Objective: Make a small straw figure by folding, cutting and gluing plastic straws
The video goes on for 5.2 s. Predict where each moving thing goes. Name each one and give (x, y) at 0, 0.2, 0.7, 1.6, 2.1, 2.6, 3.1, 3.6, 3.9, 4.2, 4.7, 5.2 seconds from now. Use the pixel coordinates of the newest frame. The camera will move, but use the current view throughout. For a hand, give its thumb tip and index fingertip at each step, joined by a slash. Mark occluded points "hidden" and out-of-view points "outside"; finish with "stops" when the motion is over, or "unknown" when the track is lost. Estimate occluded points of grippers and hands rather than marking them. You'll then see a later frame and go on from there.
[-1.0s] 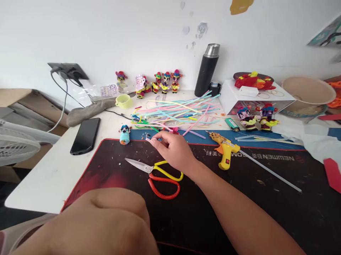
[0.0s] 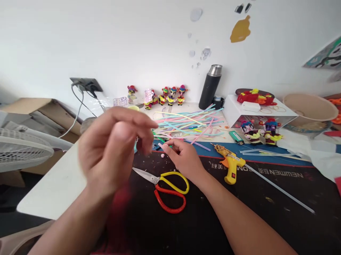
small pale pink straw piece: (161, 145) (166, 140) stops
left hand: (125, 138)/(142, 137) (163, 122)/(163, 126) (164, 143)/(167, 143) (163, 140)/(167, 143) (164, 141)/(168, 138) (165, 142)/(166, 147) (166, 140)/(166, 144) (165, 142)/(165, 147) (166, 140)/(164, 145) (163, 142)/(164, 146) (163, 141)/(160, 146) (164, 144)/(161, 149)
right hand: (163, 146)/(163, 149) (166, 141)/(167, 145) (165, 142)/(165, 146) (166, 140)/(166, 148) (165, 141)/(166, 148) (163, 143)/(167, 151) (166, 139)/(168, 148) (165, 140)/(167, 150) (167, 138)/(170, 151) (164, 141)/(167, 150) (166, 139)/(166, 147) (164, 143)/(167, 148)

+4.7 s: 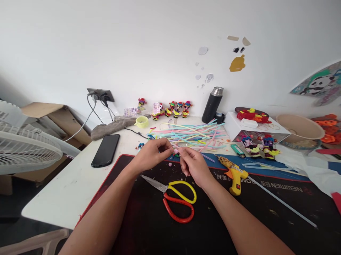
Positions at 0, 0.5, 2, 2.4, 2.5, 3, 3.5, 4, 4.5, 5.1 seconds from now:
small pale pink straw piece: (176, 150) (176, 150) (176, 148) (177, 148) (177, 148) (178, 148) (174, 148) (171, 144) stops
left hand: (175, 150)/(171, 154) (175, 152)/(172, 157) (175, 149)/(173, 153) (175, 150)/(174, 154) (174, 150)/(174, 154) (176, 150)/(175, 154) (172, 151)/(171, 155) (169, 142)/(169, 146) (168, 139)/(168, 141) (168, 140)/(167, 142)
right hand: (178, 148)/(176, 156) (176, 151)/(177, 156) (176, 150)/(176, 154) (176, 150)/(178, 156) (176, 151)/(178, 156) (177, 149)/(180, 157) (177, 151)/(176, 154) (172, 198)/(174, 206) (182, 158)/(185, 158) (175, 157)/(180, 164)

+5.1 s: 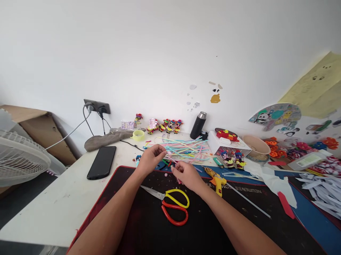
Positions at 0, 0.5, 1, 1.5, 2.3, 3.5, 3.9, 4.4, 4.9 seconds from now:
small pale pink straw piece: (168, 154) (171, 154) (172, 155) (174, 159) (168, 151) (171, 150) (172, 152) (174, 156) (175, 158)
pink lighter: (177, 174) (180, 167) (179, 167) (181, 161) (182, 167) (178, 164) (176, 164) hidden hidden
left hand: (167, 152)/(165, 153) (169, 153)/(168, 155) (170, 155)/(170, 156) (174, 159)/(172, 162) (171, 154)/(165, 158) (172, 153)/(169, 157) (175, 155)/(170, 160) (174, 158)/(170, 162) (174, 161)/(172, 163)
right hand: (171, 167)/(176, 173) (178, 153)/(174, 159) (175, 155)/(174, 161) (174, 159)/(173, 162) (179, 155)/(173, 165) (176, 159)/(173, 164) (177, 157)/(175, 170) (169, 163)/(175, 174) (169, 164)/(174, 173)

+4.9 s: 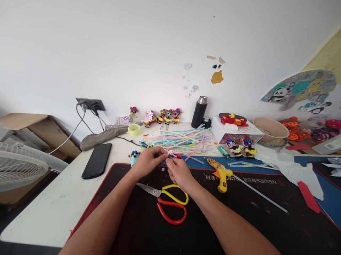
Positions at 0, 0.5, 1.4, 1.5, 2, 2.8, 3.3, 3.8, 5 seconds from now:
right hand: (164, 159)/(171, 168) (164, 158)/(171, 167) (164, 157)/(171, 167) (164, 157)/(172, 166) (164, 157)/(172, 167) (164, 158)/(172, 167) (163, 159)/(172, 168) (170, 151)/(173, 163) (172, 150)/(173, 158)

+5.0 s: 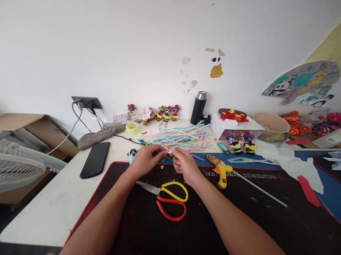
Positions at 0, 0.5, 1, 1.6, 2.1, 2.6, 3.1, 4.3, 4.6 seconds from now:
left hand: (167, 152)/(168, 154) (166, 152)/(165, 155) (165, 150)/(163, 153) (164, 150)/(164, 152) (164, 152)/(165, 154) (165, 153)/(166, 156) (165, 154)/(166, 156) (164, 156)/(163, 159) (165, 155)/(163, 159)

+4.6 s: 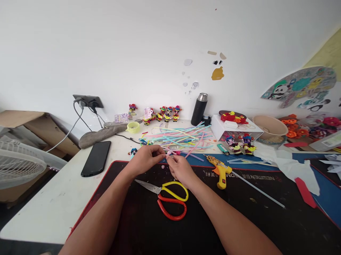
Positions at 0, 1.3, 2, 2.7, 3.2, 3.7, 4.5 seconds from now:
small pale pink straw piece: (169, 152) (165, 152) (163, 156) (165, 157) (165, 157) (163, 151) (167, 156)
pink lighter: hidden (169, 160) (170, 163) (169, 164) (167, 163) (170, 159) (175, 152)
left hand: (166, 155)/(164, 159) (163, 155)/(160, 158) (162, 160)/(157, 162) (164, 161)/(159, 162) (164, 160)/(160, 163) (161, 154)/(158, 158) (167, 159)/(162, 162)
right hand: (165, 155)/(170, 165) (163, 158)/(171, 169) (164, 161)/(171, 170) (164, 163)/(171, 171) (161, 163)/(170, 170) unknown

